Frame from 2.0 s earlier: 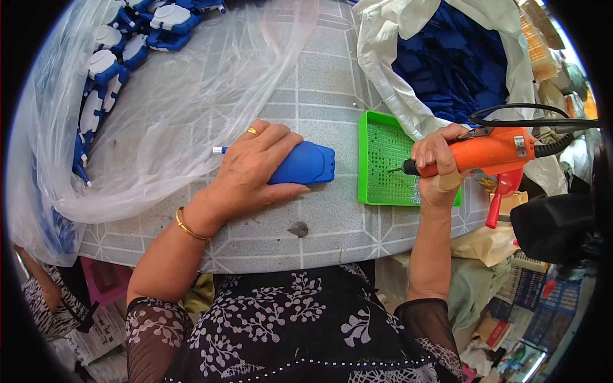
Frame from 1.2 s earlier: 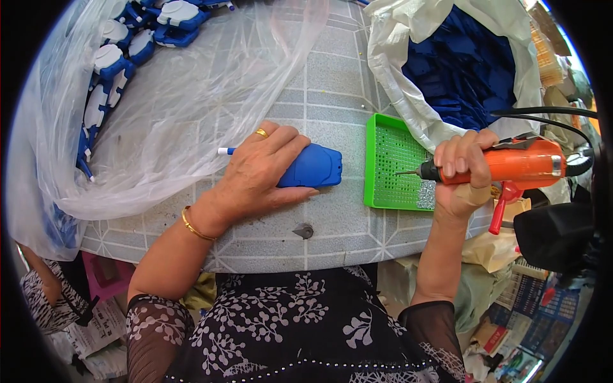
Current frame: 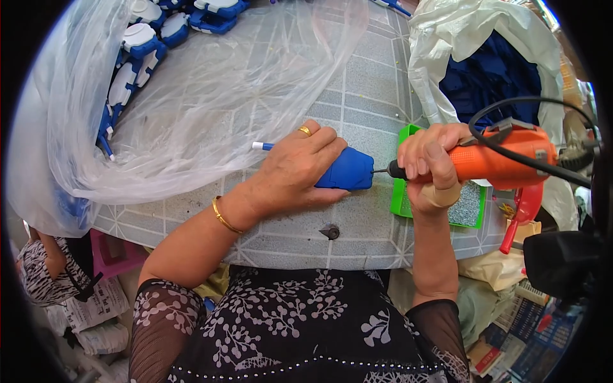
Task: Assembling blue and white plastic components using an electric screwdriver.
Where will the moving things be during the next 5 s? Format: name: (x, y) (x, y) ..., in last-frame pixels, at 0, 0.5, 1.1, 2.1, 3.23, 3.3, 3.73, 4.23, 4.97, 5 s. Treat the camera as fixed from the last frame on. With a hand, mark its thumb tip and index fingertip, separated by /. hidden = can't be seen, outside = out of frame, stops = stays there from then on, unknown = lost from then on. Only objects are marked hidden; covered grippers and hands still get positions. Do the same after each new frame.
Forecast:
orange electric screwdriver: (484, 161) (502, 170) (532, 153) stops
blue and white toy walkie-talkie: (328, 167) (332, 164) (160, 283) hidden hidden hidden hidden hidden hidden hidden
blue and white toy walkie-talkie: hidden hidden hidden (289, 152) (328, 179) (334, 179) (331, 182) (330, 182) (320, 196) (319, 198)
blue plastic battery cover: hidden hidden hidden hidden hidden hidden hidden (401, 135) (319, 169) (319, 171)
left hand: (336, 193)/(347, 148) (340, 191)/(350, 146) (178, 299)/(165, 265) (287, 188)/(285, 112) (330, 208)/(342, 153) (330, 208)/(341, 153) (335, 213)/(347, 161) (329, 212)/(339, 159) (317, 172)/(323, 157) (318, 174)/(325, 159)
right hand: (428, 143)/(440, 153) (454, 154)/(466, 143) (288, 55)/(295, 48) (342, 121)/(338, 133) (433, 63)/(437, 56) (435, 67)/(438, 61) (465, 84)/(465, 80) (417, 145)/(411, 128) (345, 191)/(344, 158) (346, 193)/(342, 159)

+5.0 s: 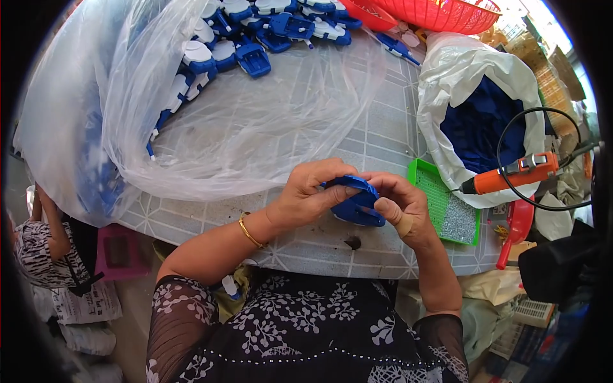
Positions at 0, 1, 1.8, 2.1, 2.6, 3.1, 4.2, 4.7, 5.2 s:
orange electric screwdriver: (511, 174) (511, 174) (511, 174) (511, 174) (517, 193) (490, 199) (491, 204) (502, 206) (478, 197)
blue plastic battery cover: (352, 188) (373, 207) (361, 209) (367, 209) stops
left hand: (351, 190)/(357, 180) (352, 229)/(358, 189) (354, 228)/(364, 192) stops
right hand: (374, 203)/(370, 179) (371, 231)/(375, 201) (378, 228)/(377, 204) (505, 208)/(520, 199) (493, 184)/(499, 169) (460, 188)/(467, 184) (469, 192)/(474, 189) (481, 195)/(486, 188) (447, 195)/(455, 183)

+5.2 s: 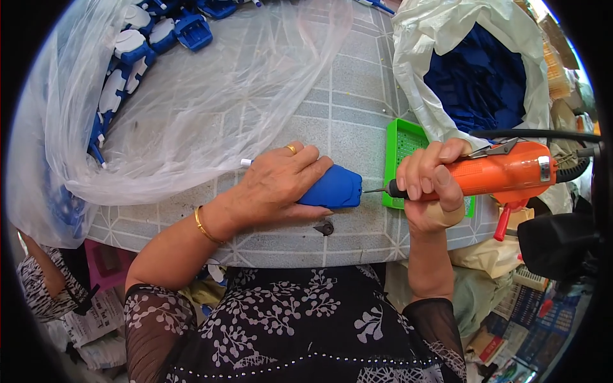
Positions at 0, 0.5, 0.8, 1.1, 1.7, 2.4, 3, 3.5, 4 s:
orange electric screwdriver: (482, 173) (472, 174) (468, 175) (460, 172) (508, 142) (531, 144) stops
blue and white toy walkie-talkie: (316, 185) (316, 186) (314, 185) (323, 187) (319, 187) (309, 191) (167, 281) hidden hidden
blue plastic battery cover: (336, 187) (337, 188) (335, 187) (339, 189) (331, 186) (328, 194) (170, 271) hidden hidden
left hand: (323, 211)/(331, 164) (322, 213)/(333, 165) (320, 213)/(330, 165) (325, 213)/(333, 164) (311, 204)/(321, 166) (313, 218)/(316, 171) (158, 291)/(163, 279) (160, 249)/(161, 247) (168, 303)/(167, 289)
right hand: (438, 171)/(448, 152) (429, 171)/(437, 152) (417, 172)/(430, 153) (382, 175)/(391, 169) (458, 127)/(478, 118) (432, 177)/(453, 163) (443, 170)/(448, 156) (324, 86)/(320, 68) (287, 5)/outside

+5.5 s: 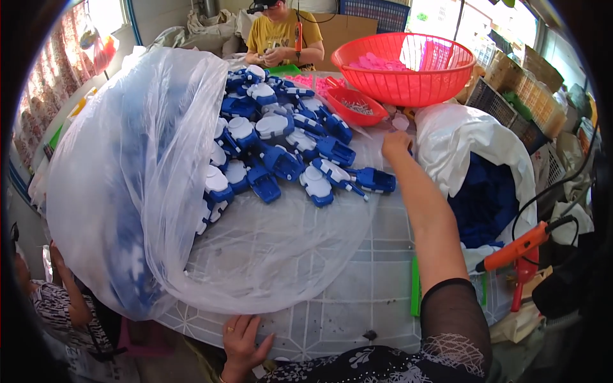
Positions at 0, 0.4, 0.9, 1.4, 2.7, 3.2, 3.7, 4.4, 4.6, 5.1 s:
blue and white toy walkie-talkie: (406, 146) (351, 204) (317, 223) (303, 244) (366, 293) (379, 295) (369, 302) (367, 307) (367, 307) (367, 300)
blue plastic battery cover: hidden hidden hidden hidden hidden hidden (455, 205) (385, 280) (386, 291) (387, 296)
blue and white toy walkie-talkie: (316, 185) (316, 185) (316, 185) (322, 234) (295, 272) stops
blue and white toy walkie-talkie: hidden hidden hidden (324, 169) (342, 229) stops
blue and white toy walkie-talkie: hidden hidden hidden (327, 198) (309, 213) stops
blue and white toy walkie-talkie: (335, 174) (335, 174) (335, 174) (337, 218) (318, 246) stops
left hand: (272, 338)/(258, 320) (272, 334)/(258, 319) (274, 336)/(260, 318) (273, 334)/(260, 318) (332, 335)/(326, 305) (385, 313)/(391, 284) (375, 321)/(383, 290) (371, 281)/(375, 280) (374, 285)/(375, 290) (370, 318)/(378, 279)
right hand: (388, 149)/(391, 144) (345, 187)/(355, 186) (339, 139)/(346, 136) (330, 183)/(338, 174) (371, 297)/(368, 284) (444, 212)/(448, 198) (457, 204)/(457, 198) (393, 287)/(394, 256) (388, 309)/(392, 271) (392, 313)/(397, 289)

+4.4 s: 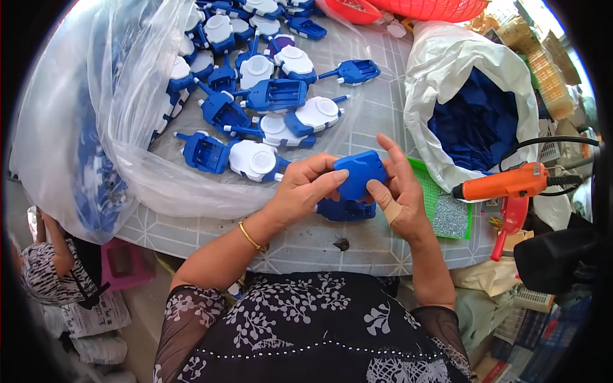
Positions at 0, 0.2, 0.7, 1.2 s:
blue plastic battery cover: (360, 174) (360, 189) (362, 199) (364, 201)
left hand: (343, 172)/(348, 173) (346, 179)/(348, 187) (341, 224)/(353, 176) (344, 222)/(358, 177)
right hand: (370, 184)/(373, 147) (362, 212)/(369, 163) (367, 221)/(374, 191) (368, 223)/(373, 194)

